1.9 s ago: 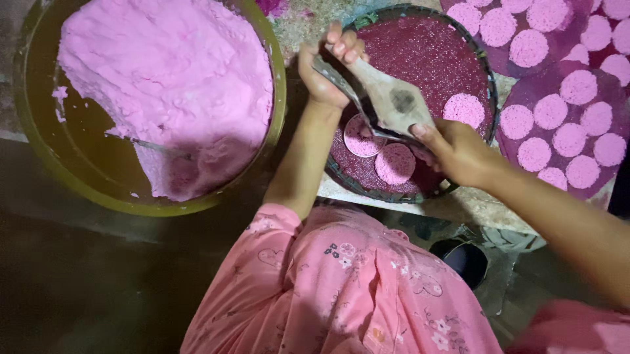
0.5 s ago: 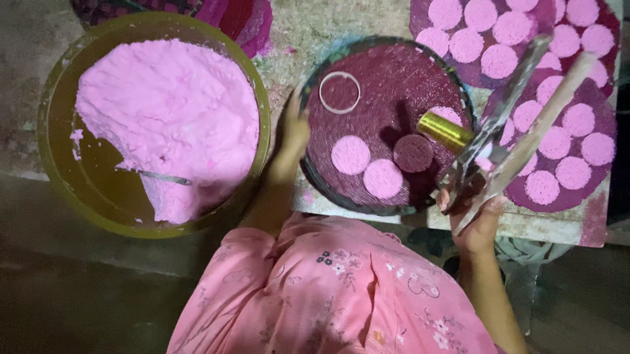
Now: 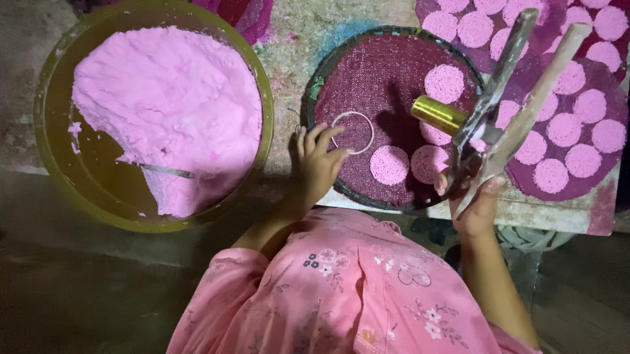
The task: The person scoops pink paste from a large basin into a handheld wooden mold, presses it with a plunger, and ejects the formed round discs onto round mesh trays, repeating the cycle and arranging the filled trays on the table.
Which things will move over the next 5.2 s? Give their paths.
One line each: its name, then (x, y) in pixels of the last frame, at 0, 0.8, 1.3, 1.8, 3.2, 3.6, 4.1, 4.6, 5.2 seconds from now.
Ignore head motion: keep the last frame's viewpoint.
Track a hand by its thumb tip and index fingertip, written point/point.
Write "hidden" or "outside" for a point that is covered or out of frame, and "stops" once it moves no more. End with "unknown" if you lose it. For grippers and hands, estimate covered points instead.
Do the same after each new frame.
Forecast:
wooden dough press with brass barrel and plunger: (490, 133) (384, 122) (375, 124) (357, 123) (423, 94) (487, 125) (497, 143) (330, 245) (204, 179)
thin white shaping ring: (351, 133) (352, 145) (352, 145) (352, 145) (354, 143) (359, 133) (399, 127) (397, 131) (397, 131)
thin metal knife: (159, 169) (159, 169) (159, 169) (159, 169) (159, 169) (159, 169) (159, 169) (159, 169) (148, 139)
left hand: (348, 158)/(348, 153) (283, 68)/(318, 81) (293, 75)/(314, 91) (272, 66)/(297, 86) (351, 155)/(341, 107) (360, 157)/(349, 94) (404, 159)/(423, 85) (319, 251)/(323, 236) (193, 207)/(207, 202)
right hand: (506, 179)/(466, 161) (421, 134)/(424, 169) (404, 134)/(426, 157) (386, 134)/(395, 147) (446, 127)/(424, 139) (495, 163)/(461, 163) (481, 184)/(471, 191) (373, 260)/(382, 209) (285, 114)/(263, 103)

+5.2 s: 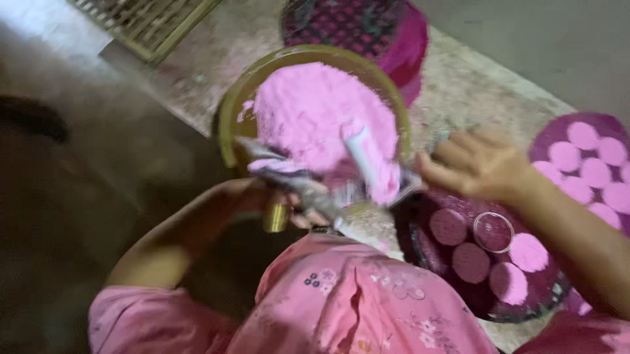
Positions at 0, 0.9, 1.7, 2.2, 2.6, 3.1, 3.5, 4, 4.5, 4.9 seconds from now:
wooden dough press with brass barrel and plunger: (325, 185) (240, 133) (246, 130) (293, 140) (286, 137) (282, 129) (261, 114) (279, 137) (281, 138) (292, 137)
thin metal knife: (287, 135) (303, 97) (288, 145) (338, 127) (325, 130) (308, 128) (330, 112) (311, 131) (310, 136) (332, 148)
left hand: (296, 201)/(305, 204) (260, 145)/(261, 150) (267, 142)/(263, 136) (294, 144)/(284, 116) (297, 138)/(296, 135) (292, 133)/(282, 105) (281, 127)/(276, 115) (291, 152)/(285, 121) (295, 148)/(286, 111) (302, 149)/(295, 109)
right hand: (423, 171)/(416, 155) (329, 106)/(324, 93) (304, 155)/(304, 147) (362, 129)/(356, 126) (384, 140)/(381, 130) (351, 139)/(347, 133) (387, 131)/(381, 124) (375, 148)/(356, 132) (359, 151)/(344, 136) (321, 159)/(320, 141)

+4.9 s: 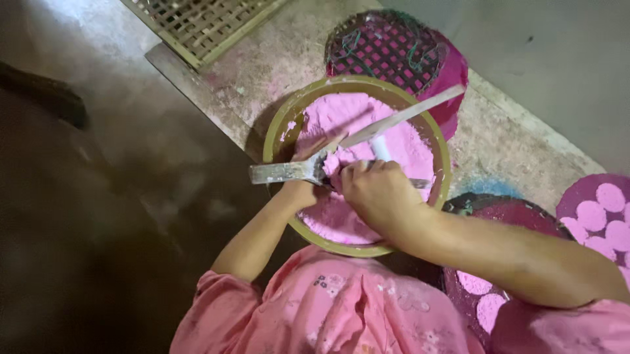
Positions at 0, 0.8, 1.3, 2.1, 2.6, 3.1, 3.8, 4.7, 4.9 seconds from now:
wooden dough press with brass barrel and plunger: (327, 160) (304, 128) (270, 90) (446, 289) (592, 303) (556, 289) (552, 274) (550, 273) (537, 264)
thin metal knife: (379, 182) (350, 137) (342, 181) stops
left hand: (335, 173)/(335, 133) (328, 143)/(299, 100) (290, 108)/(286, 99) (448, 306)/(452, 275) (540, 283)/(621, 251) (515, 193)/(525, 204) (526, 187)/(532, 197) (521, 182)/(530, 194) (516, 172)/(536, 187)
right hand: (361, 190)/(363, 172) (370, 171)/(357, 145) (358, 197)/(346, 175) (482, 320)/(495, 314) outside/(557, 327) (590, 326)/outside (574, 307)/(558, 326) (567, 300)/(550, 330) (555, 296)/(528, 307)

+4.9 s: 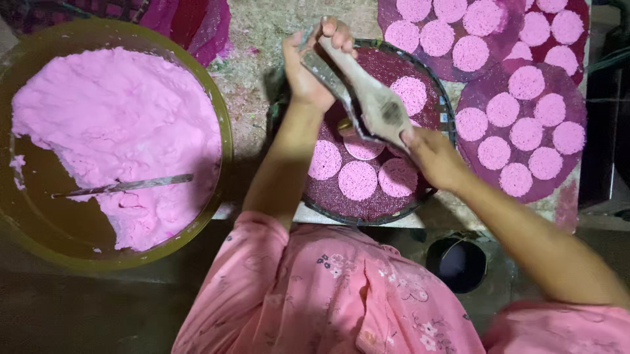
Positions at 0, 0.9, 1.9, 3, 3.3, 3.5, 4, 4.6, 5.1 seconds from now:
wooden dough press with brass barrel and plunger: (377, 111) (500, 164) (496, 167) (483, 154) (463, 145) (450, 150) (353, 136) (334, 123) (320, 125)
thin white shaping ring: (364, 140) (363, 139) (362, 138) (311, 112) (312, 131) (321, 138) (318, 143) (315, 151) (315, 151)
left hand: (300, 30)/(326, 33) (368, 157)/(351, 102) (371, 164)/(377, 141) (283, 120)/(261, 89) (315, 154)/(313, 150) (319, 162)/(322, 157) (275, 77)/(293, 74) (257, 75)/(269, 89) (247, 74)/(254, 87)
right hand: (405, 131)/(403, 147) (509, 213)/(467, 182) (501, 214)/(469, 179) (493, 202)/(462, 170) (478, 190)/(439, 169) (465, 190)/(428, 165) (392, 138)/(394, 174) (360, 129)/(389, 145) (350, 135)/(366, 145)

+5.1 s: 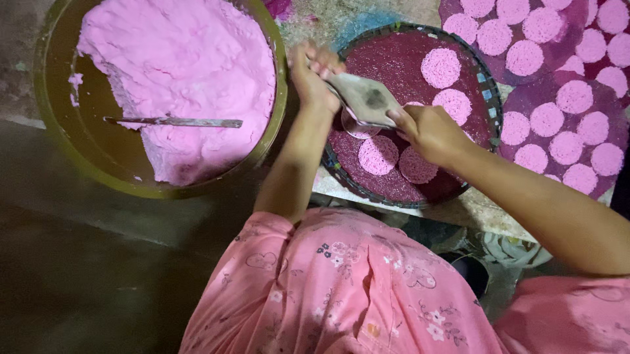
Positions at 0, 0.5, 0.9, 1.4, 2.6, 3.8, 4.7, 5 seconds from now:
wooden dough press with brass barrel and plunger: (366, 100) (381, 60) (261, 240) (139, 176) (114, 121) (176, 117) (163, 105) (122, 92)
thin metal knife: (174, 122) (174, 122) (174, 122) (174, 122) (224, 115) (146, 119) (153, 98) (122, 73)
left hand: (305, 36)/(310, 51) (359, 93)/(371, 75) (271, 248)/(275, 235) (107, 195)/(144, 182) (151, 130)/(132, 118) (197, 114)/(178, 86) (187, 104)/(135, 58) (140, 103)/(107, 81)
right hand: (394, 115)/(404, 130) (430, 113)/(456, 85) (314, 237)/(325, 190) (270, 131)/(257, 104) (275, 138)/(247, 109) (228, 107)/(210, 96) (167, 106)/(163, 93) (243, 58)/(235, 49)

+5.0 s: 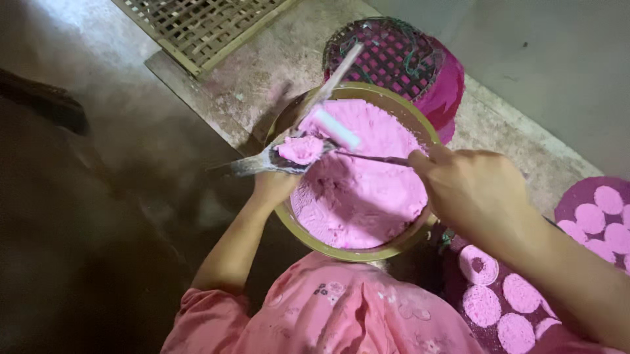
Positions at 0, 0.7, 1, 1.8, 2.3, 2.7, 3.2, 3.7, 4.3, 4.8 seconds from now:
wooden dough press with brass barrel and plunger: (303, 146) (325, 161) (329, 175) (315, 161) (307, 142) (314, 136) (272, 96) (433, 225) (546, 263) (534, 275)
thin metal knife: (374, 157) (376, 162) (359, 184) (359, 165) (339, 140) (375, 171) (341, 186) (286, 158) stops
left hand: (311, 158)/(298, 134) (342, 167)/(331, 133) (343, 183)/(342, 155) (329, 170)/(319, 124) (324, 147)/(306, 117) (323, 145)/(303, 105) (292, 121)/(290, 116) (409, 250)/(419, 228) (523, 300)/(561, 256) (495, 180)/(524, 191)
right hand: (436, 180)/(428, 170) (423, 179)/(414, 167) (391, 196)/(378, 182) (423, 185)/(408, 171) (378, 180)/(368, 147) (377, 190)/(367, 167) (356, 202)/(343, 184) (546, 227)/(528, 168) outside/(610, 274) (570, 311)/(521, 326)

